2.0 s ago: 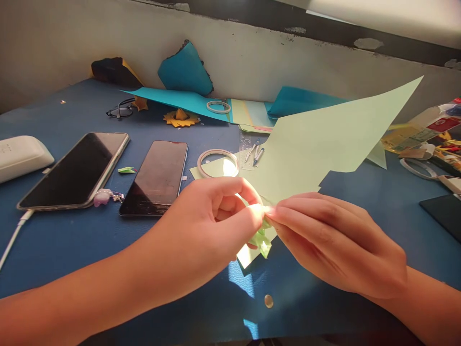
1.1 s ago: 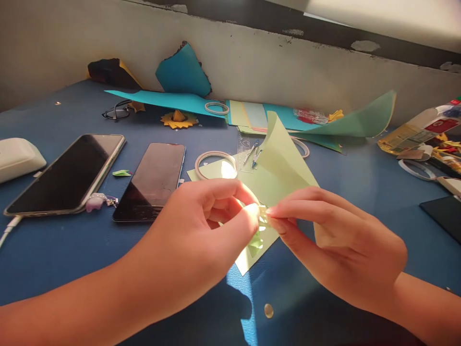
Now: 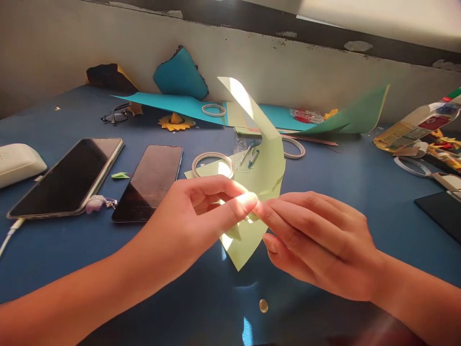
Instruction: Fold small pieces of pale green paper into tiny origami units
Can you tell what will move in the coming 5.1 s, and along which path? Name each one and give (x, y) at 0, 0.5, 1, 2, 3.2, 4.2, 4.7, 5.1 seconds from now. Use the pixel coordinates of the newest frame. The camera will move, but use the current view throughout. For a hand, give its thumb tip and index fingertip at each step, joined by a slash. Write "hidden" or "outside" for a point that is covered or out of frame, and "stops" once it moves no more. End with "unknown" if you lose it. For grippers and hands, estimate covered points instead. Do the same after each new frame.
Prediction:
small pale green origami cluster: (245, 219) (256, 205) (258, 208) (229, 200) (242, 192) (257, 206) (259, 208) (254, 189)
left hand: (255, 201)/(252, 220) (253, 198)/(253, 211) (253, 204)/(255, 215) (222, 186)/(223, 192) (244, 190)/(244, 195) (269, 209)/(260, 221) (269, 208)/(252, 222) (253, 195)/(245, 200)
right hand: (270, 234)/(254, 223) (277, 200)/(266, 197) (271, 207)/(268, 213) (237, 202)/(234, 210) (255, 200)/(247, 183) (266, 201)/(270, 211) (265, 218)/(264, 220) (270, 204)/(264, 190)

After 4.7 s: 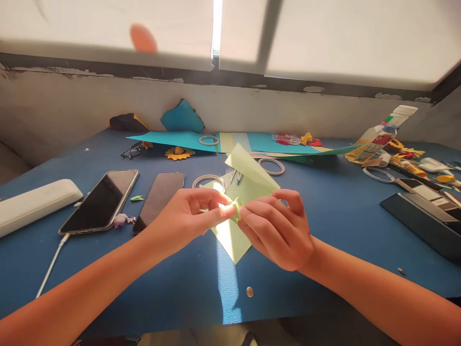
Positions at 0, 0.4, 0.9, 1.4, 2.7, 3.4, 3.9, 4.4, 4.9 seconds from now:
small pale green origami cluster: (235, 210) (231, 198) (232, 197) (232, 206) (232, 204) (237, 210) (236, 206) (231, 212) (240, 210)
left hand: (238, 208)/(231, 219) (230, 202)/(227, 207) (222, 193)/(235, 196) (225, 199)/(237, 207) (225, 209)/(236, 217) (226, 209)/(232, 218) (217, 211)/(225, 224) (221, 215)/(222, 220) (221, 210)/(231, 220)
right hand: (241, 218)/(239, 218) (241, 207)/(235, 198) (242, 200)/(237, 198) (242, 202)/(232, 197) (239, 203)/(235, 205) (236, 199)/(222, 207) (237, 205)/(227, 199) (234, 217)/(223, 200) (237, 212)/(234, 207)

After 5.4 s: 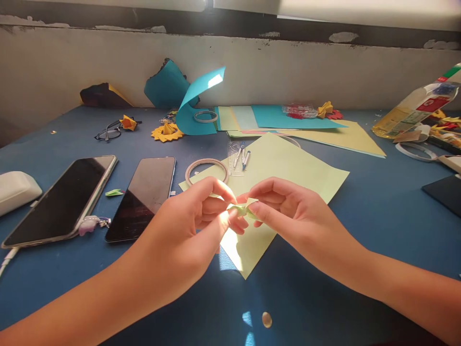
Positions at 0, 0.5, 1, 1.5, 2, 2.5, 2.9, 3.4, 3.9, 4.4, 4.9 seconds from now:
small pale green origami cluster: (245, 208) (251, 221) (251, 215) (250, 218) (245, 220) (246, 225) (245, 226) (246, 226) (246, 220) (250, 213) (256, 221)
left hand: (229, 215)/(239, 211) (251, 234)/(246, 222) (235, 220)/(238, 224) (233, 230)/(232, 233) (230, 226)/(224, 242) (229, 228)/(224, 234) (231, 227)/(238, 223) (233, 226)/(234, 231) (235, 229)/(235, 228) (239, 232)/(242, 219) (233, 216)/(249, 202)
right hand: (249, 205)/(248, 205) (250, 205)/(245, 208) (250, 206)/(248, 212) (252, 210)/(248, 220) (249, 213)/(239, 217) (247, 209)/(246, 225) (244, 215)/(237, 219) (248, 219)/(237, 221) (253, 215)/(248, 222) (257, 204)/(252, 210) (252, 215)/(242, 214)

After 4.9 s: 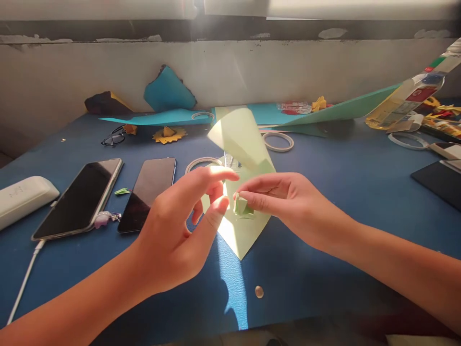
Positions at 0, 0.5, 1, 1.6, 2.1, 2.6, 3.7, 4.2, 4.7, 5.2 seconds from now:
small pale green origami cluster: (242, 206) (236, 207) (232, 213) (233, 229) (233, 227) (231, 209) (228, 205) (231, 202) (234, 203) (239, 197)
left hand: (222, 202)/(236, 190) (227, 197)/(226, 209) (226, 204)/(223, 215) (226, 219)/(224, 233) (230, 220)/(227, 232) (221, 209)/(227, 213) (229, 209)/(227, 203) (211, 207)/(217, 193) (214, 205)/(225, 204) (219, 222)/(226, 227)
right hand: (239, 201)/(231, 201) (246, 189)/(232, 196) (240, 209)/(238, 213) (240, 224)/(235, 227) (237, 219)/(235, 220) (241, 213)/(231, 202) (239, 210)/(233, 198) (248, 207)/(233, 199) (250, 203)/(235, 199) (243, 193)/(248, 198)

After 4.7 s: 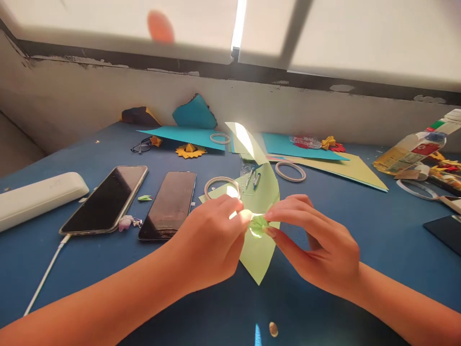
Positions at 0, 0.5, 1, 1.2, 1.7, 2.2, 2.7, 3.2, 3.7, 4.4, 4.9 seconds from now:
small pale green origami cluster: (258, 226) (257, 219) (250, 221) (250, 221) (250, 221) (250, 221) (250, 221) (250, 221) (250, 221) (250, 221) (257, 217)
tiny folded pale green paper unit: hidden hidden (238, 200) (241, 197) (241, 199) (251, 195) (241, 192) (241, 199) (240, 201) (242, 209) (255, 218)
left hand: (237, 224)/(245, 225) (238, 242)/(243, 249) (231, 201)/(235, 208) (233, 201)/(236, 213) (234, 205)/(234, 220) (241, 200)/(245, 214) (232, 199)/(238, 204) (233, 204)/(244, 211) (233, 201)/(240, 215) (237, 213)/(242, 206) (252, 223)/(251, 232)
right hand: (275, 229)/(269, 223) (261, 217)/(265, 222) (247, 203)/(242, 205) (252, 202)/(247, 205) (251, 203)/(245, 203) (259, 203)/(252, 207) (251, 187)/(244, 194) (252, 197)/(243, 202) (253, 200)/(243, 202) (265, 197)/(254, 189) (267, 211)/(251, 198)

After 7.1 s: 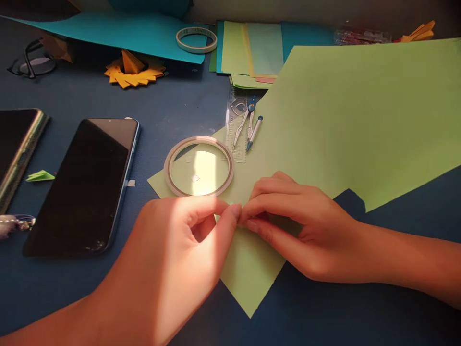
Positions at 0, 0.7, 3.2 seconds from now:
small pale green origami cluster: (239, 221) (233, 223) (229, 215)
left hand: (237, 214)/(220, 242) (232, 230)/(234, 227) (226, 228)/(214, 211)
right hand: (253, 220)/(247, 232) (254, 219)/(244, 231) (270, 210)/(243, 218)

